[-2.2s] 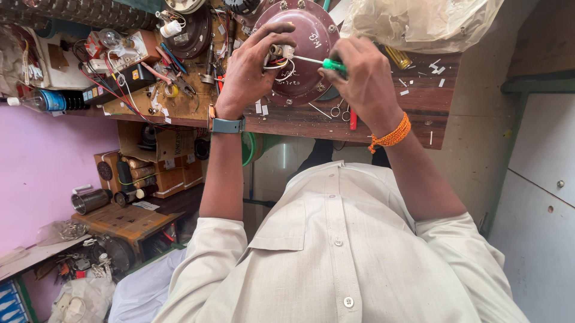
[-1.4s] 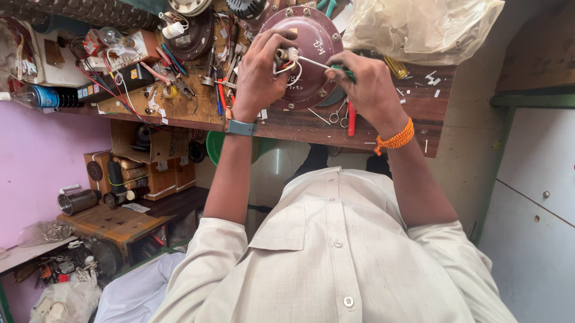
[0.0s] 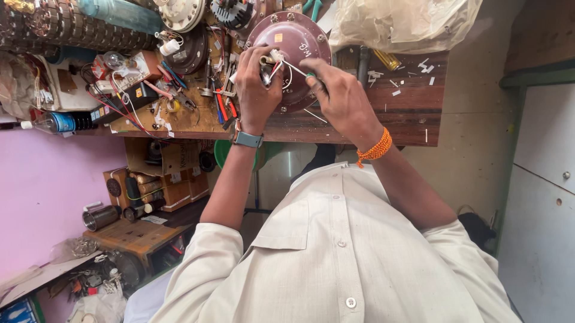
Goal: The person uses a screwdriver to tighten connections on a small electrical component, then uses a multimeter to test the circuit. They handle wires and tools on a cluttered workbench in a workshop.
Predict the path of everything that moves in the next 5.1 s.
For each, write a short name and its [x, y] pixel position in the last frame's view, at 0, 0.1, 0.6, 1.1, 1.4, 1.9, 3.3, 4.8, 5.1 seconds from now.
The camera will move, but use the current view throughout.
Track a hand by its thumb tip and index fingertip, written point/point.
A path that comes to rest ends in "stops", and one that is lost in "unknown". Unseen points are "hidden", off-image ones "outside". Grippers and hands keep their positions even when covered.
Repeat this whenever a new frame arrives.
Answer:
green-handled screwdriver: [305, 75] [309, 78] [372, 43] [358, 36] [330, 60] [327, 62] [345, 45] [400, 84] [400, 84]
maroon ceiling fan motor: [287, 59] [288, 59] [292, 60] [293, 59] [294, 59] [294, 58] [299, 51] [303, 52] [302, 66]
left hand: [279, 66]/[272, 47] [280, 67]/[275, 46] [281, 70]/[279, 46] [278, 72]/[284, 47] [282, 68]/[286, 45] [283, 69]/[288, 45] [284, 64]/[291, 40] [285, 66]/[273, 50] [265, 89]/[251, 73]
right hand: [309, 78]/[304, 61] [312, 74]/[305, 65] [363, 77]/[364, 26] [364, 29]/[382, 8] [332, 49]/[355, 27] [334, 48]/[350, 48] [331, 51]/[363, 3] [393, 87]/[392, 73] [413, 79]/[407, 69]

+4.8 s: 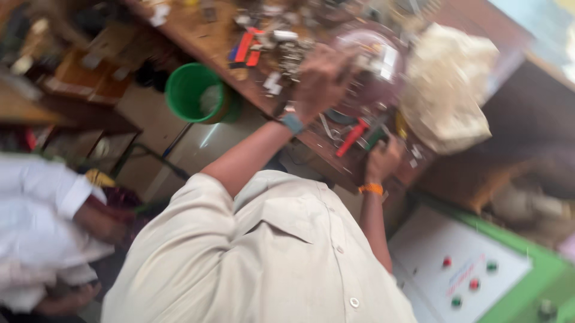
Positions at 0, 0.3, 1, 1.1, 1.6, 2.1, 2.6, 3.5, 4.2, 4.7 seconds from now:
maroon ceiling fan motor: [364, 67] [322, 70] stops
red test leads with probes: hidden hidden [121, 9] [122, 23] [73, 13] [84, 9] outside [228, 186] [246, 131] [330, 176]
left hand: [361, 68]/[361, 48] [321, 67]/[321, 46] [124, 10]/outside [130, 20]/[124, 11] [75, 9]/[92, 23] outside/[97, 6] [99, 34]/[114, 31] [132, 74]/[141, 87] [244, 129]/[255, 134] [263, 73]/[270, 68]
right hand: [382, 143]/[389, 134] [398, 148]/[400, 139] [298, 201]/[297, 193] [291, 193]/[288, 187] [224, 135]/[219, 125] [87, 42]/[80, 14] outside [245, 191]/[246, 176] [242, 145]/[249, 136] [345, 174]/[346, 172]

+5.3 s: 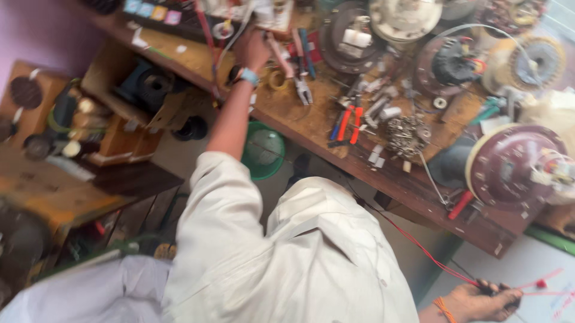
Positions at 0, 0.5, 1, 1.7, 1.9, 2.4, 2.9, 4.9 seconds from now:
red test leads with probes: [485, 287] [498, 261] [511, 241] [520, 248] [518, 249] [529, 229] [509, 226] [484, 295]
left hand: [272, 29]/[264, 26] [375, 187]/[383, 181] [478, 196]/[480, 201] [472, 172]/[472, 169] [478, 177]/[478, 171] [486, 176]/[491, 167] [490, 175]/[495, 167] unknown
right hand: [523, 292]/[512, 289] [495, 262]/[501, 264] [509, 237]/[510, 237] [523, 243]/[524, 243] [521, 240]/[517, 237] [520, 220]/[524, 214] [502, 218]/[502, 212] [519, 307]/[513, 300]

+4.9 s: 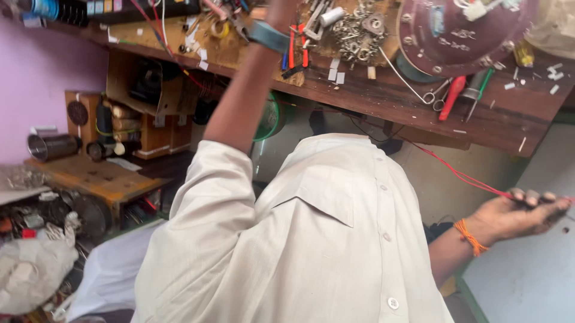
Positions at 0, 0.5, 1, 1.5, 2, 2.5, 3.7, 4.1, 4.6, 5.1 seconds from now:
maroon ceiling fan motor: [465, 27] [465, 27] [465, 27] [465, 27] [465, 27] [465, 27] [465, 27] [462, 4] [466, 9] [488, 32]
red test leads with probes: [517, 198] [568, 187] [542, 171] [526, 178] [567, 180] [544, 201] [531, 234] [528, 202] [494, 118] [489, 104]
pink-handled pliers: [229, 16] [229, 16] [220, 6] outside outside outside outside outside outside outside
right hand: [566, 204]/[560, 198] outside outside outside outside outside [571, 246]/[566, 246] [547, 196]/[545, 198] [497, 114]/[498, 113] [491, 103]/[493, 103]

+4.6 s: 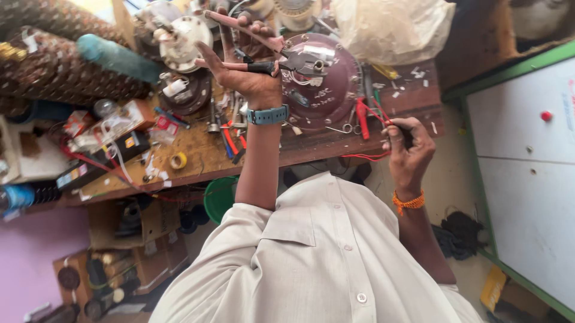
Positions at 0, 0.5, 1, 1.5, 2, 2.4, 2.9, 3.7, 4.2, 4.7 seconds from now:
maroon ceiling fan motor: [316, 81] [329, 92] [332, 96] [318, 101] [300, 96] [305, 95] [311, 94] [314, 84] [324, 65] [329, 52]
red test leads with probes: [390, 128] [376, 123] [370, 131] [357, 134] [352, 117] [353, 116] [357, 116] [362, 104] [367, 83] [370, 65]
pink-handled pliers: [274, 56] [282, 65] [287, 71] [275, 76] [260, 77] [266, 76] [275, 74] [280, 57] [282, 37] [290, 22]
left hand: [199, 45]/[224, 13] [191, 51]/[227, 15] [191, 57]/[227, 18] [182, 68]/[212, 23] [167, 81]/[196, 39] [174, 81]/[197, 43] [189, 76]/[184, 66] [195, 50]/[223, 9] [197, 45]/[221, 3] [203, 16]/outside
right hand: [390, 125]/[391, 124] [376, 122]/[379, 121] [368, 129]/[370, 129] [356, 136]/[357, 133] [352, 118]/[353, 106] [348, 118]/[352, 107] [355, 119]/[357, 106] [364, 109]/[361, 92] [371, 86]/[367, 69] [376, 75]/[372, 55]

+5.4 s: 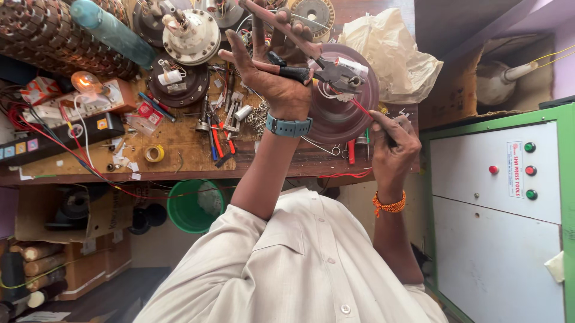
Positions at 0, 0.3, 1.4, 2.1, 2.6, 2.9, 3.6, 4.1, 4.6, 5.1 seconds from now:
maroon ceiling fan motor: [337, 93] [334, 95] [339, 100] [339, 102] [337, 105] [339, 105] [339, 106] [337, 110] [332, 105] [331, 106]
red test leads with probes: [372, 118] [370, 120] [376, 126] [376, 129] [375, 129] [376, 129] [375, 132] [374, 133] [360, 126] [354, 127]
pink-handled pliers: [310, 65] [308, 68] [316, 72] [318, 74] [316, 77] [317, 75] [317, 78] [315, 81] [300, 76] [290, 78]
left hand: [223, 40]/[259, 9] [222, 46]/[257, 16] [234, 50]/[250, 23] [239, 54]/[232, 47] [231, 53]/[263, 27] [237, 56]/[229, 43] [238, 58]/[223, 55] [234, 60]/[263, 30] [208, 54]/[237, 22] [200, 54]/[232, 13]
right hand: [377, 125]/[376, 110] [373, 126]/[373, 113] [375, 130]/[377, 119] [376, 131]/[378, 120] [373, 132]/[377, 120] [375, 134]/[377, 121] [377, 138]/[376, 125] [378, 141]/[375, 126] [364, 134]/[365, 119] [355, 133]/[356, 117]

